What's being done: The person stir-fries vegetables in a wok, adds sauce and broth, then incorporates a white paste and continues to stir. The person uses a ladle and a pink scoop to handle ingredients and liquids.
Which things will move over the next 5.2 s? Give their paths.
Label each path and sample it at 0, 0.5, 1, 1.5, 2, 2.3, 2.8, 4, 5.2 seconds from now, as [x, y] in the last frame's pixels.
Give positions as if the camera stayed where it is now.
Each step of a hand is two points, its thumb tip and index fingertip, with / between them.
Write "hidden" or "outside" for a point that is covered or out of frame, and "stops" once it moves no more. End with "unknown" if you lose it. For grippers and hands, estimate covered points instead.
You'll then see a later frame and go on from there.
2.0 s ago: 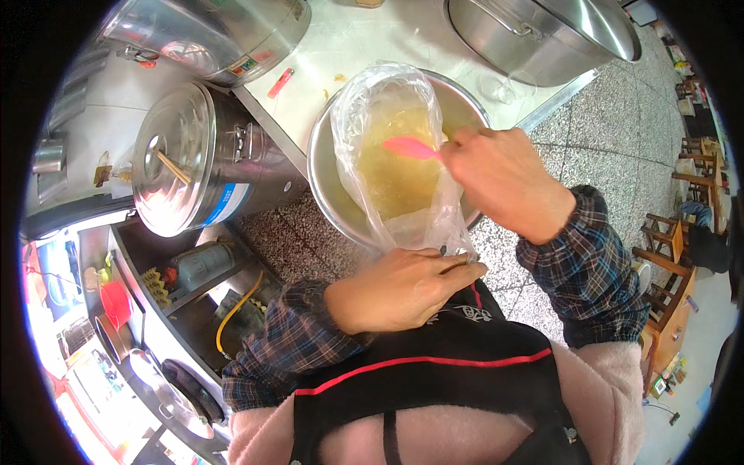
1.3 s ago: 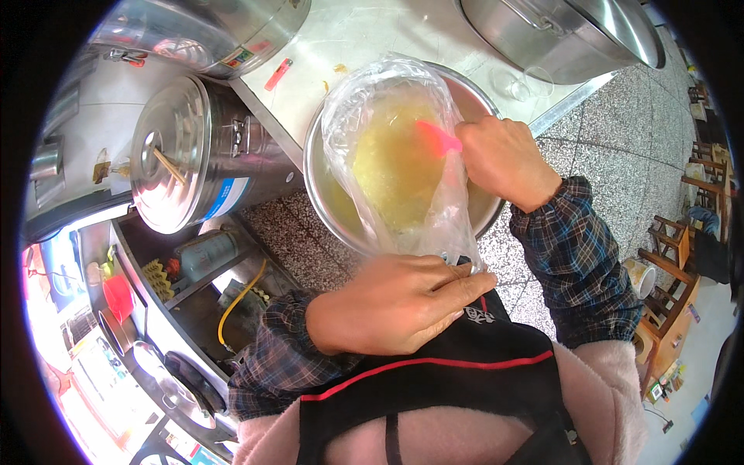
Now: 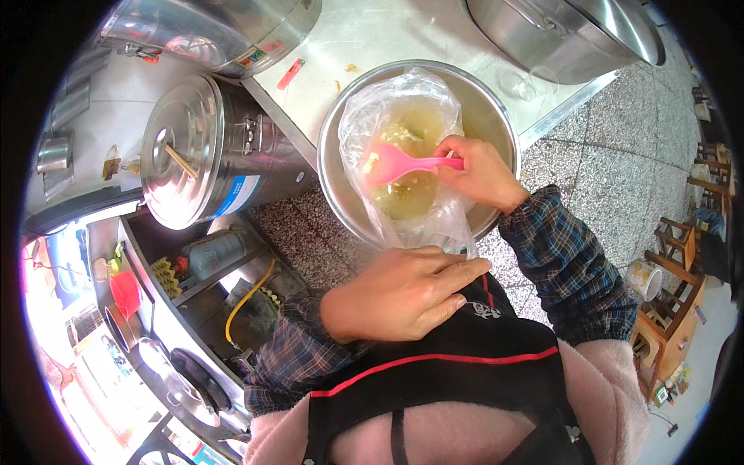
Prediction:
pink plastic scoop: [407, 164] [430, 155] [436, 174] [432, 158] [395, 160] [391, 164] [389, 172] [456, 144] [172, 379]
left hand: [458, 305]/[487, 263] [456, 303]/[487, 266] [453, 300]/[482, 261] [446, 294]/[474, 253] [441, 293]/[465, 247] [439, 293]/[458, 247] [439, 293]/[459, 247] [368, 303]/[360, 272] [310, 403]/[303, 398]
right hand: [439, 169]/[442, 158] [470, 165]/[471, 157] [478, 176]/[481, 173] [471, 161]/[471, 150] [418, 165]/[421, 155] [417, 166]/[418, 155] [423, 173]/[424, 163] [505, 151]/[502, 144] [163, 377]/[162, 372]

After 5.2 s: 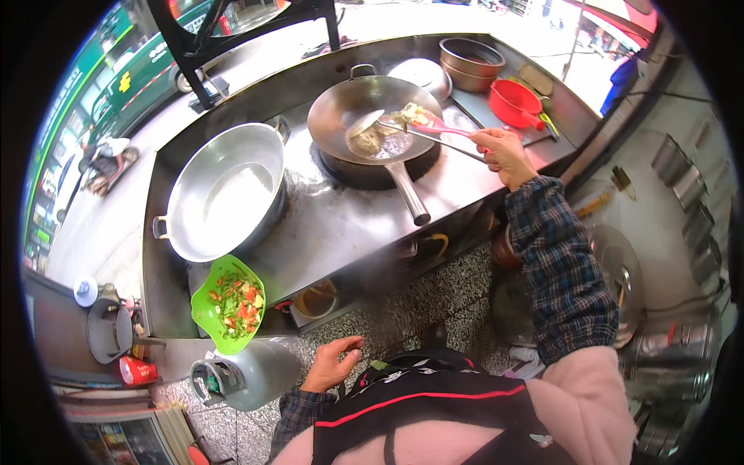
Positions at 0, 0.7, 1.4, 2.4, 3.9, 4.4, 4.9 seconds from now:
pink plastic scoop: [437, 126] [397, 115] [491, 146] outside outside stops
left hand: [357, 353]/[360, 338] [391, 324]/[384, 313] [382, 331]/[384, 318] [515, 388]/[521, 384] [472, 395]/[475, 387] [455, 436]/[456, 428] [543, 422]/[540, 416]
right hand: [472, 137]/[475, 138] [410, 114]/[414, 109] [523, 172]/[518, 173] outside outside outside outside

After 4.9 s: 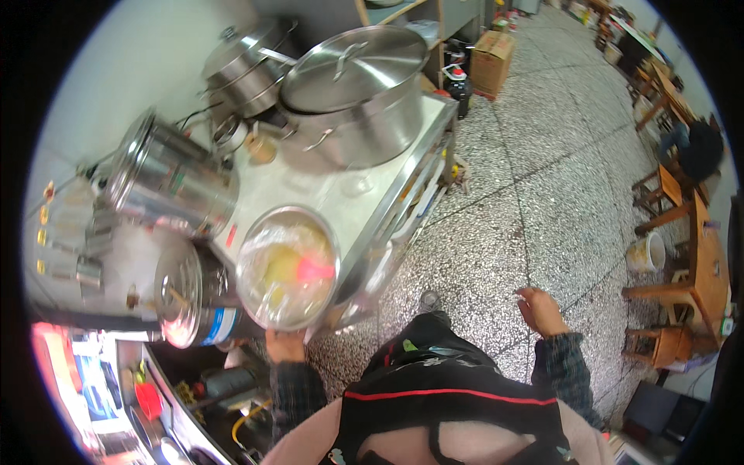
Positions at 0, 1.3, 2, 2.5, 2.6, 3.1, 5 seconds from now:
steel basin: [287, 267] hidden hidden [309, 204] stops
white cleaning cloth: hidden [447, 171] [499, 158] [415, 357] [388, 396] [296, 368] [281, 266]
left hand: [269, 324]/[278, 313] [409, 305]/[418, 313] [439, 295]/[441, 305] [442, 370]/[399, 362] [420, 386]/[388, 379] [298, 386]/[293, 364] [107, 163]/[109, 152]
right hand: [522, 305]/[521, 295] [464, 185]/[463, 170] [506, 164]/[504, 171] [423, 354]/[420, 361] [400, 388]/[398, 394] [311, 369]/[285, 355] [234, 144]/[251, 139]

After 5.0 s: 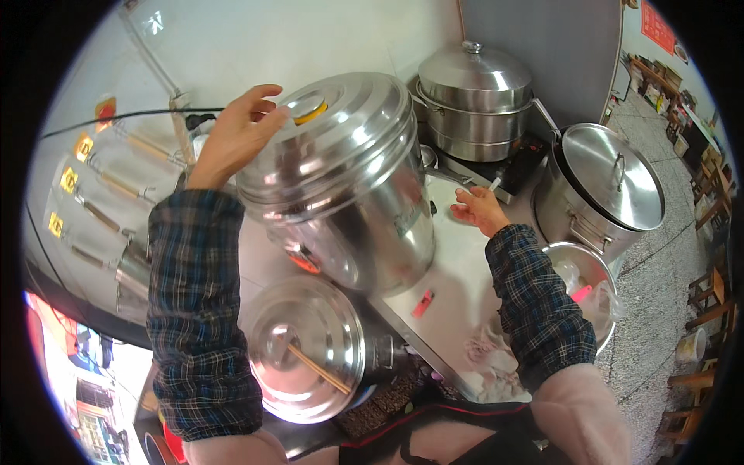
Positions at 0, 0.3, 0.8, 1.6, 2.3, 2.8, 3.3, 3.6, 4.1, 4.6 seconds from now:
large steel stockpot lid with yellow knob: [323, 130] [332, 134] [322, 112] [169, 301] outside hidden hidden hidden hidden hidden
deep steel broth ladle: [448, 171] [448, 171] [453, 145] [310, 139] [327, 132] [353, 81] [229, 443] outside outside outside
left hand: [283, 114]/[277, 96] [323, 109]/[309, 93] [297, 75]/[287, 77] [143, 332]/[141, 300] outside unknown
right hand: [462, 191]/[469, 191] [443, 178]/[451, 168] [478, 145]/[478, 145] [416, 145]/[406, 137] [387, 96]/[386, 92] [507, 14]/[489, 7] [288, 420]/[249, 400] outside outside outside

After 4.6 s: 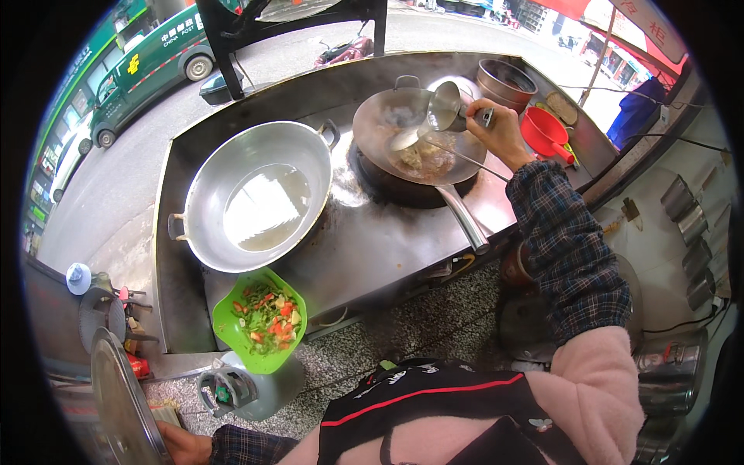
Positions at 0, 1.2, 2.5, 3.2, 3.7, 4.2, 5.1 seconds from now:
large steel stockpot lid with yellow knob: [126, 401] [290, 162] hidden [687, 369] [699, 384] hidden hidden
deep steel broth ladle: [455, 112] [637, 272] hidden [656, 421] [633, 429] hidden hidden
left hand: [147, 423]/[125, 431] [279, 176]/[298, 129] unknown
right hand: [469, 119]/[468, 113] [667, 304]/[664, 299] unknown

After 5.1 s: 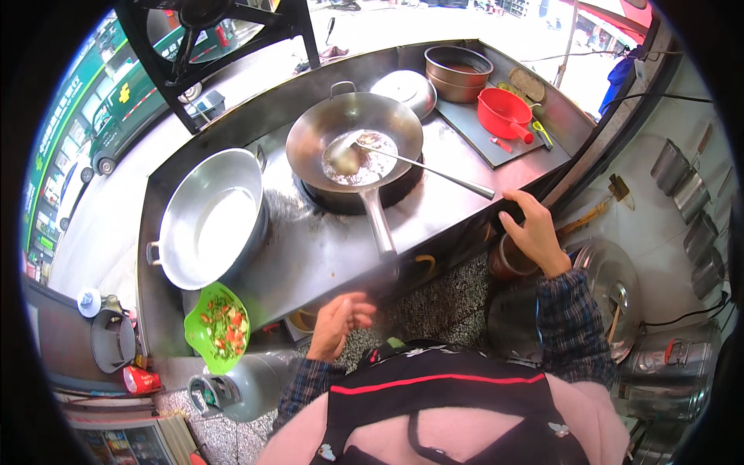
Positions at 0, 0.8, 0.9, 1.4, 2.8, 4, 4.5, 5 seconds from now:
small domed metal lid: [403, 93] [403, 93] [400, 97] [395, 101] [452, 66] [463, 47] stops
left hand: [349, 299]/[364, 296] [333, 294]/[359, 281] [336, 318]/[362, 299] [364, 333]/[383, 312] [370, 321]/[380, 304] [338, 326]/[359, 300] [377, 250]/[390, 246] [368, 271]/[377, 265]
right hand: [507, 215]/[510, 193] [406, 97]/[401, 91] [397, 100]/[393, 95] [384, 98]/[383, 100] [457, 55]/[455, 50] [449, 43]/[449, 47] [467, 184]/[455, 163] [484, 181]/[466, 163]

